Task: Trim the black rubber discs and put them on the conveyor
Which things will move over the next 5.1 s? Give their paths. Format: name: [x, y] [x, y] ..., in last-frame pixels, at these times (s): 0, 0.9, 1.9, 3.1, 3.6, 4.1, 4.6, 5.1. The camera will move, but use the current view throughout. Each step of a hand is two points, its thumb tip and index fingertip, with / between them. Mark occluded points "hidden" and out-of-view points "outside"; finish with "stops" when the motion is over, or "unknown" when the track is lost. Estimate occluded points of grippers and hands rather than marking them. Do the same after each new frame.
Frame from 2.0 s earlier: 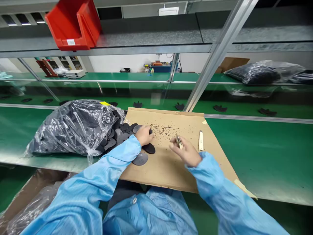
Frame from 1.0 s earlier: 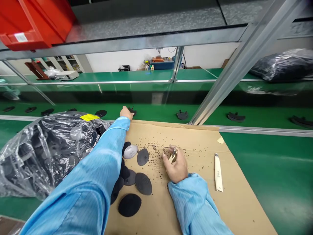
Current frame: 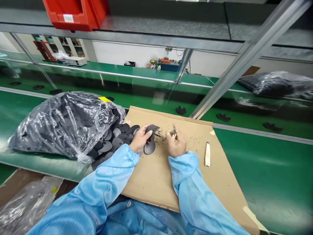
cream-handled cutting pliers: [174, 133] [162, 141] [154, 144] [149, 147] [169, 140] [168, 142] [170, 143] [166, 144]
curved black rubber piece: [152, 131] [150, 132] [148, 137] [145, 128] [143, 126] [152, 134] [155, 138] [154, 136]
black oval rubber disc: [150, 147] [150, 147] [150, 147] [150, 147] [157, 140] [153, 137] [156, 140] [154, 137]
left hand: [154, 131]/[152, 126] [152, 132]/[149, 130] [150, 132]/[150, 132] [142, 125]/[139, 124] [148, 131]/[144, 128] [156, 139]/[155, 133] [157, 142]/[156, 138] [154, 136]/[153, 134]
right hand: [169, 133]/[173, 125] [163, 142]/[161, 134] [154, 147]/[152, 138] [153, 148]/[147, 142] [160, 141]/[161, 140] [161, 137]/[164, 139] [158, 141]/[166, 140] [158, 142]/[157, 140]

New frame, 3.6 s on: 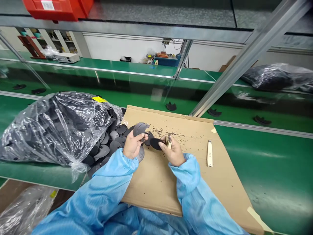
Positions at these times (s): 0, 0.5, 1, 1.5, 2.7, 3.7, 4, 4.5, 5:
cream-handled cutting pliers: [169, 142] [169, 144] [170, 146] [166, 147] [166, 143] [166, 144] [167, 145] [170, 143] [173, 141]
curved black rubber piece: [140, 129] [151, 138] [154, 142] [154, 141] [137, 110] [128, 93] [120, 95] [115, 98] [115, 98]
black oval rubber disc: [156, 144] [153, 140] [155, 144] [153, 141] [137, 110] [128, 93] [120, 95] [115, 98] [115, 98]
curved black rubber piece: [171, 106] [171, 106] [171, 106] [171, 106] [171, 106] [171, 106] [171, 106] [171, 106] [165, 100]
left hand: [147, 133]/[142, 130] [156, 141]/[155, 135] [157, 145]/[155, 140] [153, 138]/[152, 136] [135, 112]/[135, 107] [127, 96]/[126, 92] [129, 102]/[128, 97] [160, 106]/[154, 100] [159, 96]/[158, 97]
right hand: [159, 143]/[160, 142] [160, 140]/[164, 141] [158, 144]/[166, 142] [158, 145]/[157, 142] [161, 141]/[161, 138] [161, 141]/[161, 138] [161, 141]/[161, 139] [164, 140]/[171, 133] [169, 138]/[173, 131]

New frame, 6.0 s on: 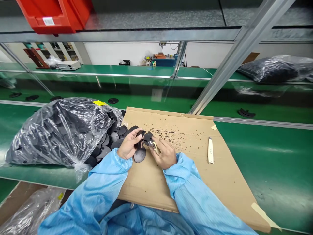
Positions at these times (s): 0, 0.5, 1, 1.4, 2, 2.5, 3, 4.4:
cream-handled cutting pliers: [153, 145] [155, 145] [158, 143] [150, 147] [148, 153] [154, 145] [151, 137] [161, 140]
curved black rubber piece: [138, 138] [138, 137] [136, 134] [138, 140] [138, 143] [139, 141] [136, 130] [145, 140]
left hand: [143, 136]/[142, 130] [144, 135]/[141, 129] [139, 132]/[137, 128] [141, 133]/[142, 130] [144, 138]/[146, 136] [143, 134]/[145, 131] [138, 130]/[138, 131] [150, 142]/[149, 136]
right hand: [151, 147]/[151, 137] [157, 147]/[153, 138] [156, 144]/[154, 137] [149, 149]/[147, 140] [152, 156]/[145, 148] [155, 149]/[151, 144] [153, 140]/[150, 136] [154, 141]/[155, 138]

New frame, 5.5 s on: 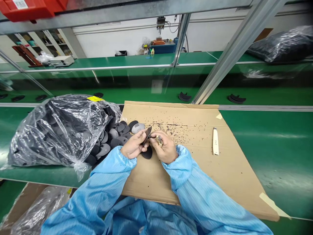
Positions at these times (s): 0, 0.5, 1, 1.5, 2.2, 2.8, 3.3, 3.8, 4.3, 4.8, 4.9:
cream-handled cutting pliers: [159, 140] [164, 135] [165, 133] [172, 133] [170, 132] [155, 135] [152, 136] [153, 136] [155, 136] [146, 140] [146, 142]
curved black rubber piece: [146, 136] [147, 131] [132, 114] [120, 100] stops
black oval rubber disc: [147, 136] [147, 131] [132, 113] [120, 100] stops
curved black rubber piece: [184, 97] [184, 97] [184, 97] [184, 97] [173, 87] [135, 129] [136, 130] [136, 130] [136, 128] [136, 135] [137, 136]
left hand: [147, 133]/[149, 131] [149, 131]/[147, 127] [139, 96]/[136, 88] [179, 98]/[173, 95] [171, 87]/[170, 86] [137, 130]/[137, 126] [138, 131]/[138, 127] [139, 132]/[138, 128] [138, 129]/[135, 123] [138, 130]/[139, 126] [139, 131]/[140, 128]
right hand: [153, 138]/[151, 137] [157, 134]/[156, 131] [158, 130]/[158, 129] [168, 127]/[165, 130] [164, 127]/[165, 127] [151, 137]/[152, 127] [150, 138]/[149, 129] [152, 138]/[150, 130] [152, 137]/[150, 130] [146, 143]/[143, 136] [145, 145]/[143, 137]

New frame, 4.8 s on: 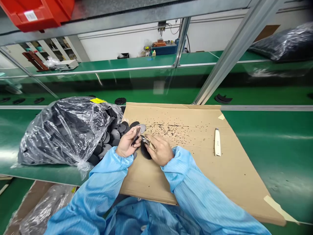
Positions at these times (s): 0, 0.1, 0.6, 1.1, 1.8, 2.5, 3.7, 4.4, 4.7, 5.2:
cream-handled cutting pliers: [146, 140] [146, 142] [146, 144] [150, 141] [169, 135] [158, 139] [162, 141] [158, 142] [158, 143] [163, 138]
curved black rubber piece: [136, 136] [137, 136] [137, 140] [133, 126] [139, 129] [144, 135] [149, 138] [147, 139] [146, 137] [134, 92]
black oval rubber disc: [146, 151] [146, 151] [146, 151] [147, 151] [158, 137] [150, 144] [150, 140] [148, 139] [147, 137] [134, 92]
left hand: [139, 130]/[140, 127] [139, 131]/[141, 128] [141, 133]/[143, 130] [131, 125]/[129, 123] [142, 131]/[142, 127] [148, 139]/[148, 130] [150, 141]/[151, 137] [147, 136]/[150, 135] [148, 136]/[150, 135] [139, 94]/[136, 87]
right hand: [146, 144]/[144, 136] [146, 145]/[143, 137] [149, 148]/[143, 140] [148, 144]/[148, 139] [160, 132]/[164, 130] [151, 140]/[152, 137] [151, 139]/[157, 137] [152, 141]/[148, 138] [153, 140]/[149, 139] [157, 135]/[155, 134]

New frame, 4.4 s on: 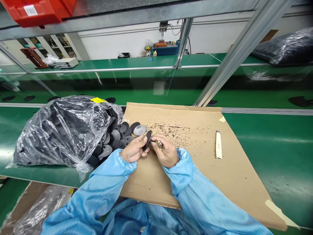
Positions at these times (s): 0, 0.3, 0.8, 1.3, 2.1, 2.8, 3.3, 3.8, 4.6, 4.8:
cream-handled cutting pliers: [160, 144] [160, 145] [165, 140] [165, 140] [168, 134] [162, 139] [178, 133] [160, 169] [152, 151] [168, 136]
curved black rubber piece: [147, 140] [146, 138] [134, 92] [146, 99] stops
black oval rubber disc: [148, 140] [147, 138] [134, 92] [146, 99] stops
black oval rubber disc: [140, 130] [140, 130] [140, 130] [145, 130] [147, 127] [147, 134] [144, 133] [141, 132] [137, 132] [136, 132]
left hand: [148, 137]/[151, 136] [149, 138]/[151, 137] [141, 95]/[138, 87] [145, 131]/[143, 125] [145, 122]/[143, 125] [152, 135]/[151, 131] [147, 132]/[145, 128] [145, 131]/[144, 127] [143, 129]/[142, 126] [143, 129]/[142, 126]
right hand: [154, 143]/[150, 140] [155, 142]/[151, 141] [159, 136]/[157, 135] [158, 135]/[165, 131] [162, 134]/[165, 123] [156, 138]/[157, 131] [170, 130]/[171, 127] [161, 171]/[147, 168] [149, 148]/[144, 147] [164, 132]/[160, 128]

